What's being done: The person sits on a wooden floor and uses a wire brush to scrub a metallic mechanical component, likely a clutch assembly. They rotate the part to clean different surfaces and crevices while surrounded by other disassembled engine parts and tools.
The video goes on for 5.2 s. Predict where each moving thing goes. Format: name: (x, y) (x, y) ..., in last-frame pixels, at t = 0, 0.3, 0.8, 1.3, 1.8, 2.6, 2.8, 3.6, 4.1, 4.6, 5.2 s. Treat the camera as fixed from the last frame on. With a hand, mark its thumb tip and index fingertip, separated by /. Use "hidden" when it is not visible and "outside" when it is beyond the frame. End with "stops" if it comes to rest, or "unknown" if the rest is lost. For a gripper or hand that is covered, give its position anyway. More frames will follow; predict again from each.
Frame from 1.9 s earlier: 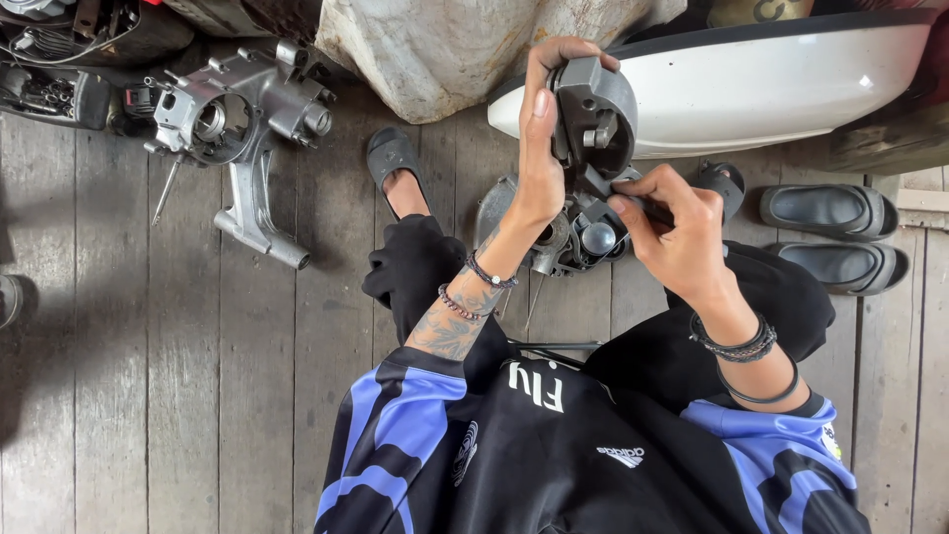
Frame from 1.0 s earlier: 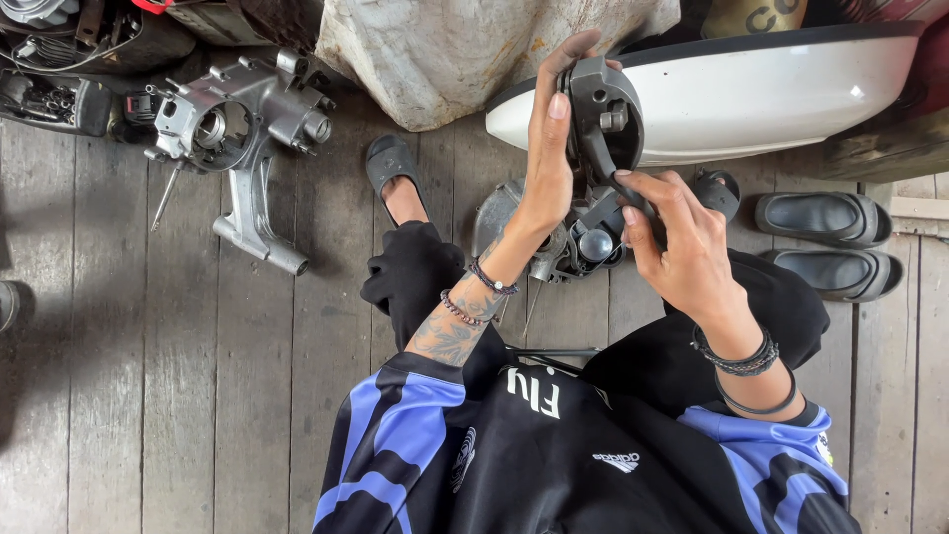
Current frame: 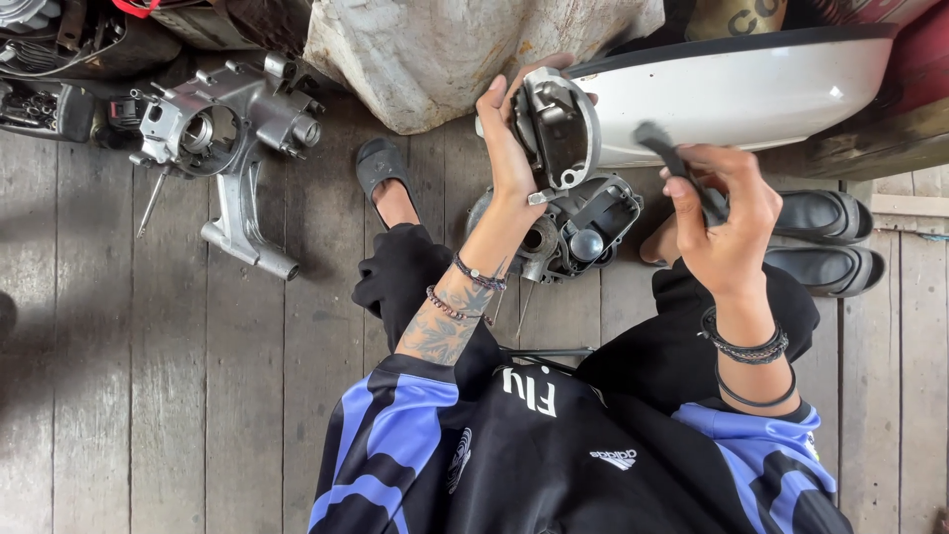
gray metal housing with toothed disc: (556, 131) (597, 142) (626, 186) (617, 189) (605, 185) (608, 188) (604, 185) (609, 185) (608, 183) (613, 182) (631, 162)
dark wire brush: (685, 175) (699, 156) (726, 161) (720, 166) (717, 165) (721, 181) (664, 191) (682, 200) (667, 203) (671, 188) (691, 179)
left hand: (505, 76)/(570, 63) (564, 82)/(606, 83) (628, 106)/(621, 144) (626, 109)/(609, 144) (628, 112)/(608, 143) (646, 130)/(629, 149) (625, 106)/(610, 134) (623, 109)/(611, 129) (618, 106)/(606, 130) (632, 114)/(621, 128) (640, 155)/(620, 118)
right hand: (674, 175)/(686, 157) (683, 154)/(693, 152) (700, 159)/(710, 155) (693, 166)/(702, 167) (689, 164)/(700, 163) (700, 177)/(709, 165) (651, 183)/(659, 188) (662, 192)/(674, 194) (649, 196)/(663, 206) (659, 186)/(671, 192) (669, 170)/(685, 176)

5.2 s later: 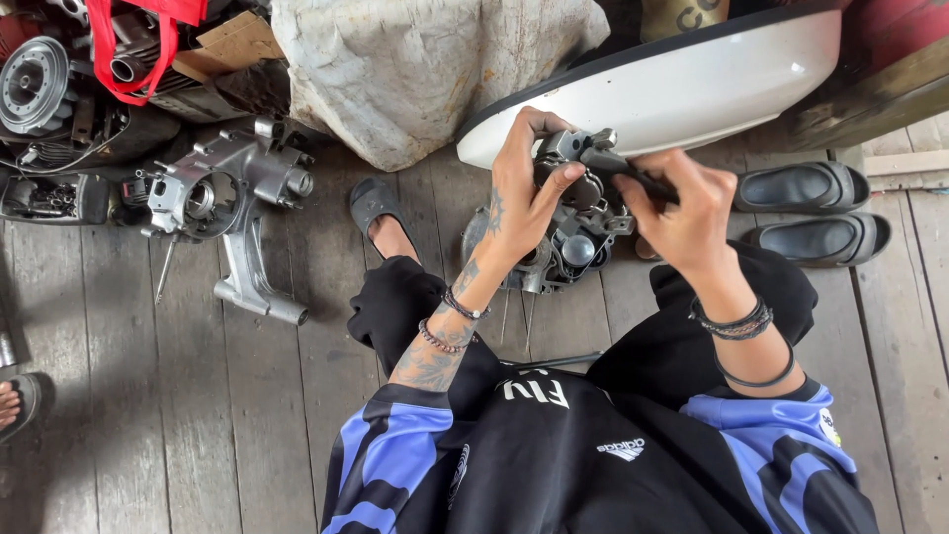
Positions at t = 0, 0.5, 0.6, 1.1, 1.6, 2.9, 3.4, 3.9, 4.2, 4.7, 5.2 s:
gray metal housing with toothed disc: (575, 171) (591, 159) (594, 158) (582, 147) (584, 145) (565, 134) (590, 147) (607, 176) (603, 199) (601, 212) (617, 213)
dark wire brush: (641, 177) (654, 169) (653, 171) (723, 137) (638, 160) (701, 151) (655, 183) (695, 151) (695, 163) (691, 171) (717, 172)
left hand: (579, 163)/(559, 132) (613, 191)/(569, 141) (617, 194)/(570, 147) (586, 159)/(550, 122) (597, 152)/(566, 113) (506, 119)/(512, 117) (530, 135)/(535, 123) (563, 146)/(567, 114) (561, 167)/(573, 157) (558, 156)/(571, 182) (561, 192)/(578, 188)
right hand: (619, 171)/(635, 174) (640, 165)/(643, 155) (636, 168)/(641, 159) (719, 144)/(725, 129) (632, 162)/(639, 155) (672, 166)/(687, 123) (617, 175)/(630, 124) (665, 150)/(637, 142) (658, 167)/(620, 156) (657, 181)/(613, 165) (671, 175)/(619, 162)

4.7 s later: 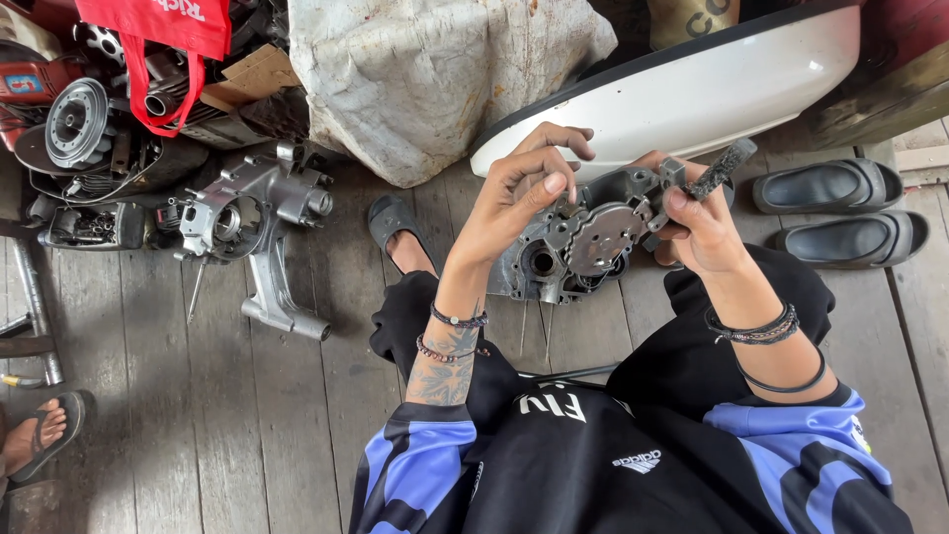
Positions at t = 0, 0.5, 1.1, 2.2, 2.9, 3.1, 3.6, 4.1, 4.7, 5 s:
gray metal housing with toothed disc: (612, 225) (628, 226) (631, 232) (631, 230) (634, 219) (635, 222) (639, 231) (648, 220) (647, 231) (647, 233)
dark wire brush: (703, 182) (729, 183) (736, 194) (742, 189) (754, 176) (751, 181) (754, 190) (760, 180) (761, 189) (760, 188)
left hand: (564, 176)/(579, 200) (568, 213)/(585, 206) (580, 222)/(602, 209) (579, 211)/(596, 219) (595, 219)/(603, 197) (586, 216)/(605, 207) (586, 213)/(604, 196) (609, 211)/(601, 191) (604, 228)/(618, 221) (597, 224)/(619, 240)
right hand: (667, 193)/(624, 178) (681, 188)/(629, 175) (697, 184)/(643, 173) (711, 172)/(654, 162) (712, 175)/(657, 166) (715, 181)/(663, 169) (720, 183)/(670, 170) (718, 177)/(668, 158) (716, 192)/(659, 182) (715, 193)/(656, 184)

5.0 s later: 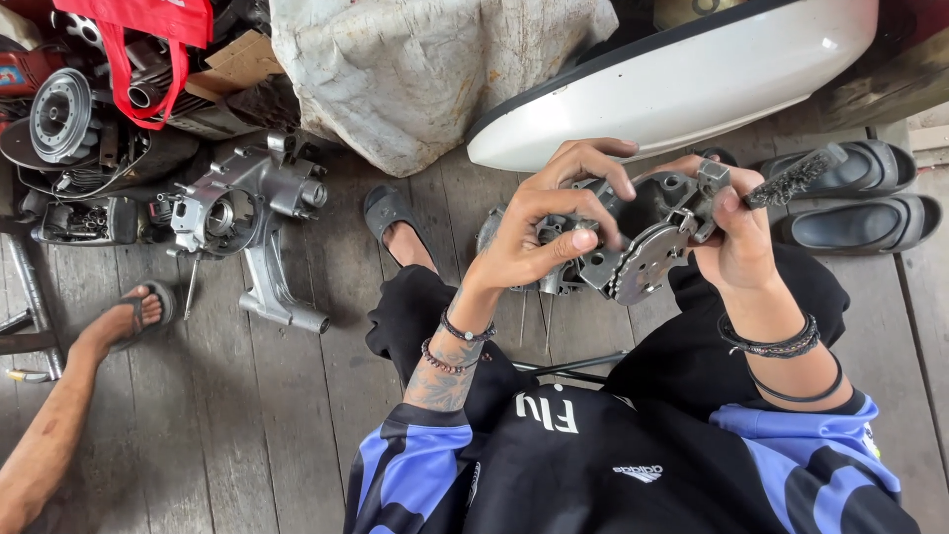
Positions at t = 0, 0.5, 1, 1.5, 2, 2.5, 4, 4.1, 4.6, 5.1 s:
gray metal housing with toothed disc: (649, 234) (622, 180) (602, 178) (627, 206) (625, 221) (618, 215) (590, 164) (582, 158) (584, 162) (458, 158)
dark wire brush: (771, 188) (747, 166) (723, 168) (697, 198) (723, 184) (717, 173) (664, 166) (682, 137) (720, 125) (632, 185)
left hand: (594, 236)/(618, 248) (643, 212)/(583, 97) (627, 196)/(601, 141) (646, 228)/(636, 159) (648, 241)/(632, 188) (642, 229)/(637, 167) (552, 182)/(601, 128) (554, 189)/(594, 126) (596, 189)/(549, 131) (419, 129)/(468, 97)
right hand: (722, 194)/(659, 181) (706, 177)/(684, 154) (766, 163)/(734, 137) (681, 202)/(710, 201) (681, 178)/(721, 187) (697, 179)/(727, 190) (653, 158)/(667, 178) (681, 135)/(690, 149) (728, 117)/(714, 138) (640, 209)/(652, 184)

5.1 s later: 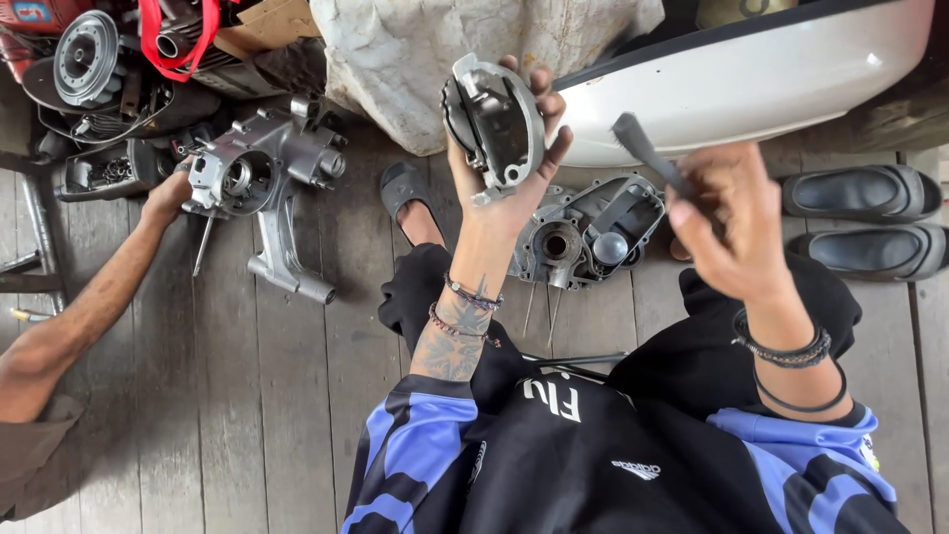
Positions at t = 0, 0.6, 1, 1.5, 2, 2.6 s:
gray metal housing with toothed disc: (494, 128) (567, 142) (561, 132) (576, 133) (570, 135) (538, 119)
dark wire brush: (667, 172) (610, 188) (605, 185) (619, 173) (619, 185) (603, 215)
left hand: (459, 94)/(511, 66) (512, 96)/(568, 81) (504, 94)/(556, 77) (528, 98)/(576, 93) (526, 92)/(571, 92) (483, 97)/(487, 85)
right hand: (673, 197)/(688, 173) (619, 208)/(620, 187) (614, 202)/(613, 192) (618, 192)/(626, 175) (618, 201)/(622, 182) (622, 234)/(622, 222)

